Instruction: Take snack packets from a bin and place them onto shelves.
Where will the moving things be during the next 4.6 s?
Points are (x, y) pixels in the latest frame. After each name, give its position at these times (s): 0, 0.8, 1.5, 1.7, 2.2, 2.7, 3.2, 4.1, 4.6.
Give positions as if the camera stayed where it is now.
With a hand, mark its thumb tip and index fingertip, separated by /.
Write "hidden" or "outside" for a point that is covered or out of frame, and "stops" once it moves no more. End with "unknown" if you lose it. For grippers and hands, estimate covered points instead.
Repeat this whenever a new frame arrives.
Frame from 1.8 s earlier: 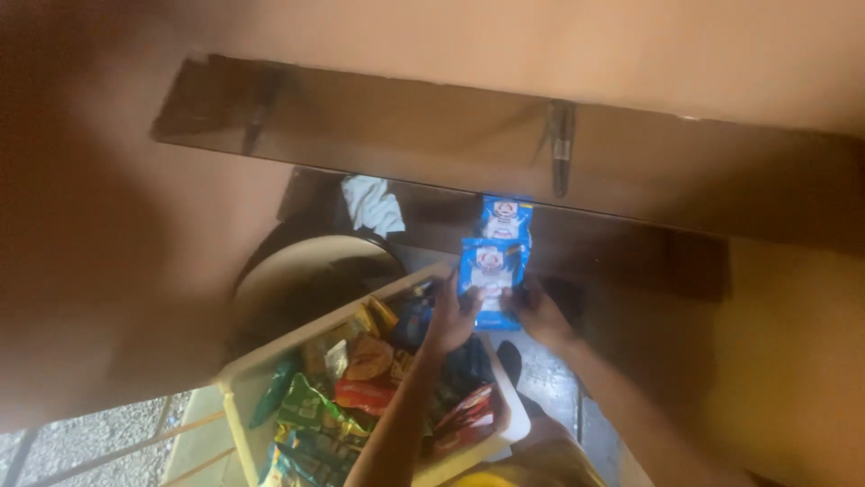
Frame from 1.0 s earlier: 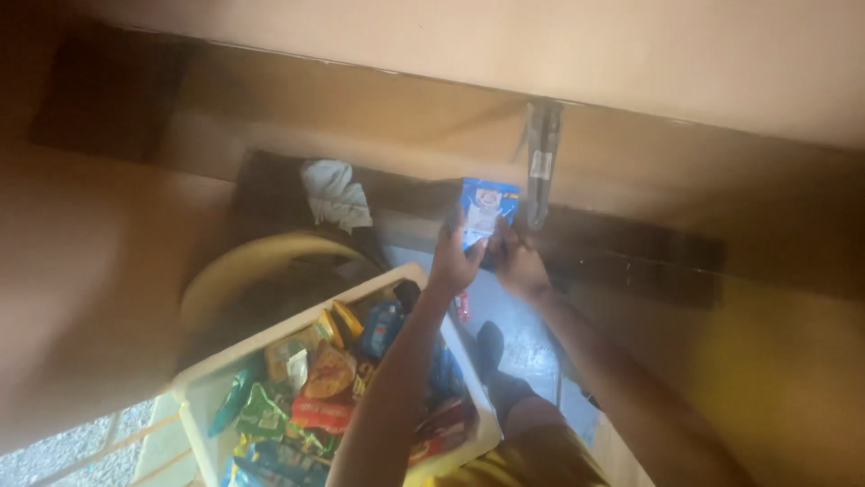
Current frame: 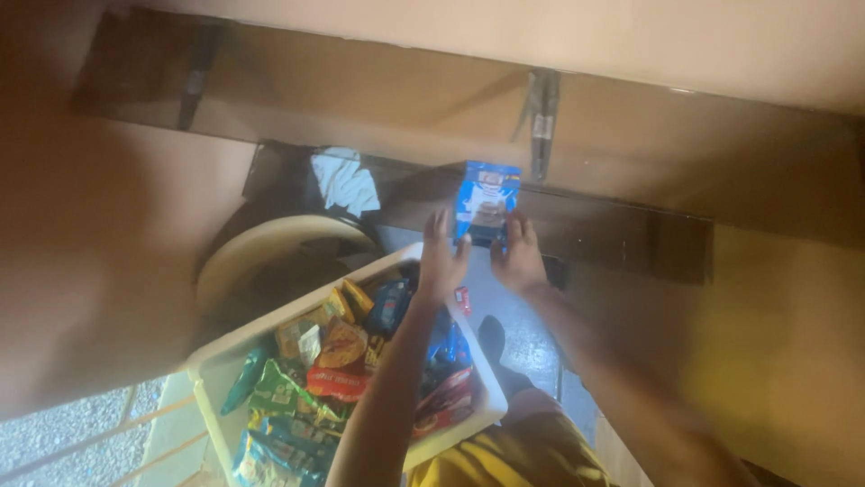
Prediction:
blue Bear Brand milk pouch: (487, 203) (488, 156) stops
blue Bear Brand milk pouch: (273, 461) (283, 458) (282, 463) (274, 454) (274, 339) (345, 110) hidden hidden hidden
left hand: (467, 235)/(443, 206) (277, 481)/(242, 484) outside outside/(232, 478) (160, 391)/(184, 345) unknown
right hand: (496, 242)/(507, 208) (321, 457)/(312, 453) outside/(290, 470) outside/(277, 457) (288, 421)/(292, 357) (496, 214)/(432, 167) unknown

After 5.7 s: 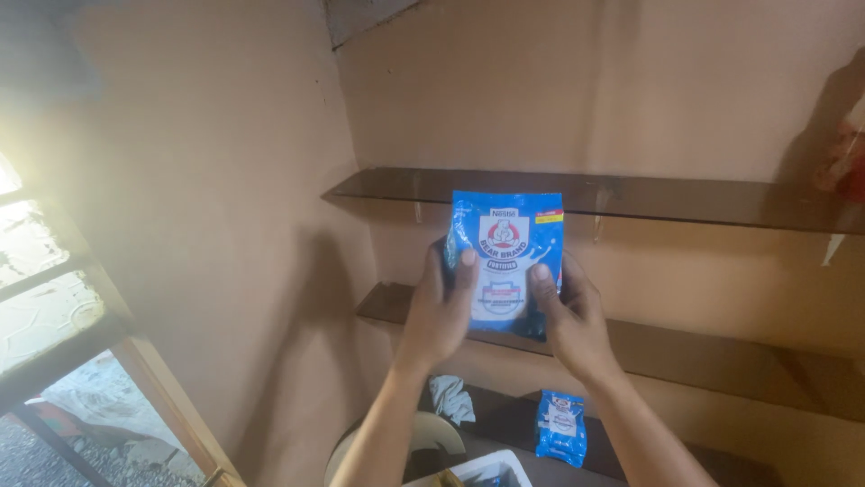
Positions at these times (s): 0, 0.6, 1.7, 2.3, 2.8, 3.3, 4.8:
blue Bear Brand milk pouch: (506, 262) (523, 262) (517, 455) (551, 450) (552, 441) (551, 442) (539, 442)
left hand: (469, 251)/(465, 240) (498, 306)/(476, 270) (503, 458)/(481, 453) (541, 450)/(520, 430) (543, 445)/(523, 425) stops
right hand: (534, 269)/(524, 257) (573, 203)/(558, 213) (529, 447)/(527, 448) (556, 445)/(564, 450) (554, 445)/(576, 435) (550, 448)/(577, 439) (548, 452)/(561, 441)

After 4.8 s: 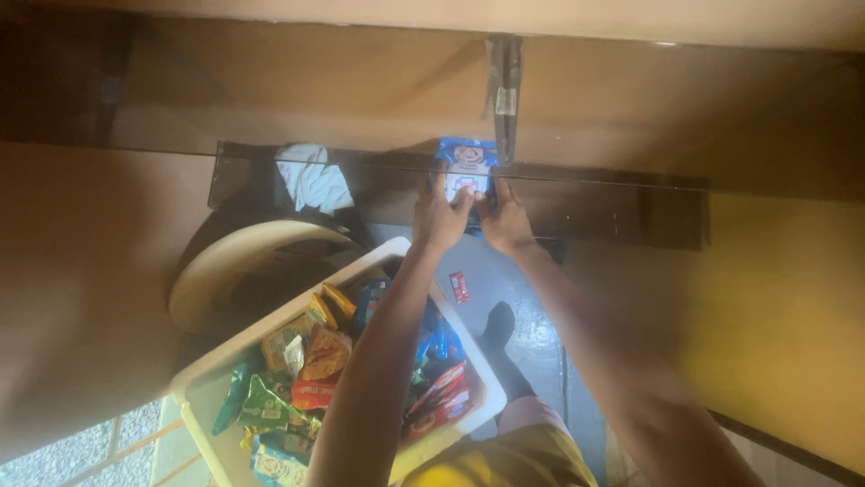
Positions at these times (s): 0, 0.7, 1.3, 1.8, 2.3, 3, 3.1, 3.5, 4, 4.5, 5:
blue Bear Brand milk pouch: (465, 176) (474, 181) (461, 149) stops
blue Bear Brand milk pouch: (280, 464) (280, 464) (280, 464) (295, 437) (275, 454) (330, 265) (374, 198) (592, 12) hidden hidden hidden
left hand: (472, 191)/(441, 160) (464, 202)/(442, 171) (345, 322)/(345, 309) (282, 444)/(261, 455) (259, 473)/(254, 473) (262, 253)/(289, 223) (294, 178)/(321, 161) unknown
right hand: (478, 196)/(495, 173) (480, 205)/(504, 173) (405, 308)/(393, 288) (284, 446)/(278, 430) (291, 444)/(288, 420) (404, 249)/(410, 218) (451, 199)/(455, 187) (568, 123)/(563, 47) unknown

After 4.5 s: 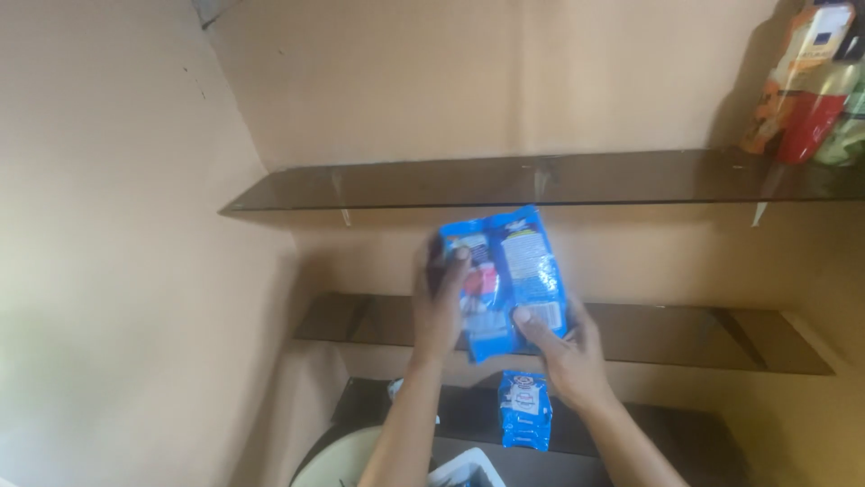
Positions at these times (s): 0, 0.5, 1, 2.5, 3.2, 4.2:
blue Bear Brand milk pouch: (503, 283) (476, 279) (499, 304) (522, 410) (524, 413) (522, 445)
left hand: (462, 256)/(446, 234) (451, 259)/(467, 246) (474, 286)/(465, 276) (523, 420)/(508, 397) (526, 419)/(509, 400) (496, 483)/(483, 445)
right hand: (520, 318)/(525, 285) (519, 320)/(538, 279) (523, 321)/(525, 297) (532, 432)/(547, 422) (533, 431)/(538, 415) (504, 471)/(499, 436)

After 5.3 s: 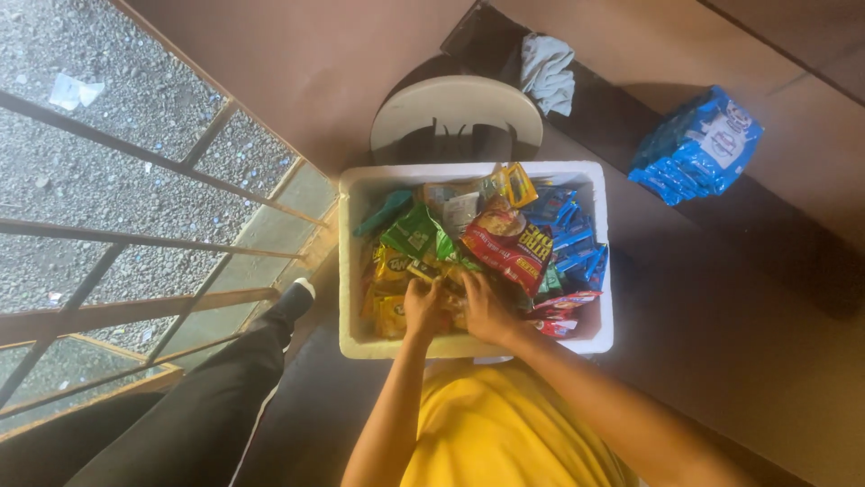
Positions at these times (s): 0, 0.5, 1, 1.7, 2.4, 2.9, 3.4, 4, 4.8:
yellow twin-pack sachet strip: (435, 287) (441, 283) (536, 244) outside outside outside outside outside outside
left hand: (440, 276)/(435, 283) (422, 302)/(429, 296) (477, 244)/(479, 220) outside outside outside outside outside outside
right hand: (467, 311)/(464, 267) (460, 290)/(472, 272) (563, 236)/(550, 211) outside outside outside outside outside outside

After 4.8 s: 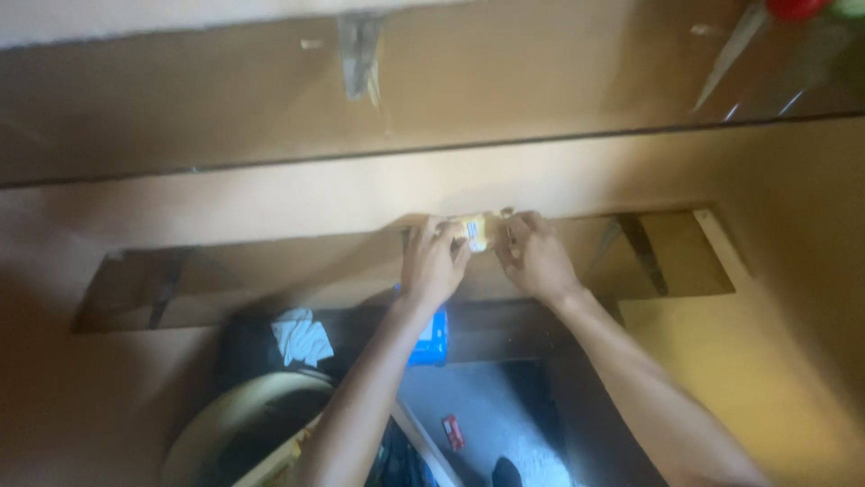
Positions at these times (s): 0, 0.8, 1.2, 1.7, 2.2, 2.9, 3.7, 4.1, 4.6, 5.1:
yellow twin-pack sachet strip: (477, 231) (475, 244) (477, 244) (456, 249) hidden hidden hidden hidden hidden hidden
left hand: (468, 244)/(459, 230) (469, 254)/(462, 236) (471, 255)/(463, 239) (359, 397)/(355, 385) outside outside outside outside outside outside
right hand: (501, 236)/(502, 229) (495, 252)/(493, 238) (492, 255)/(496, 237) (417, 376)/(405, 366) outside outside outside outside outside outside

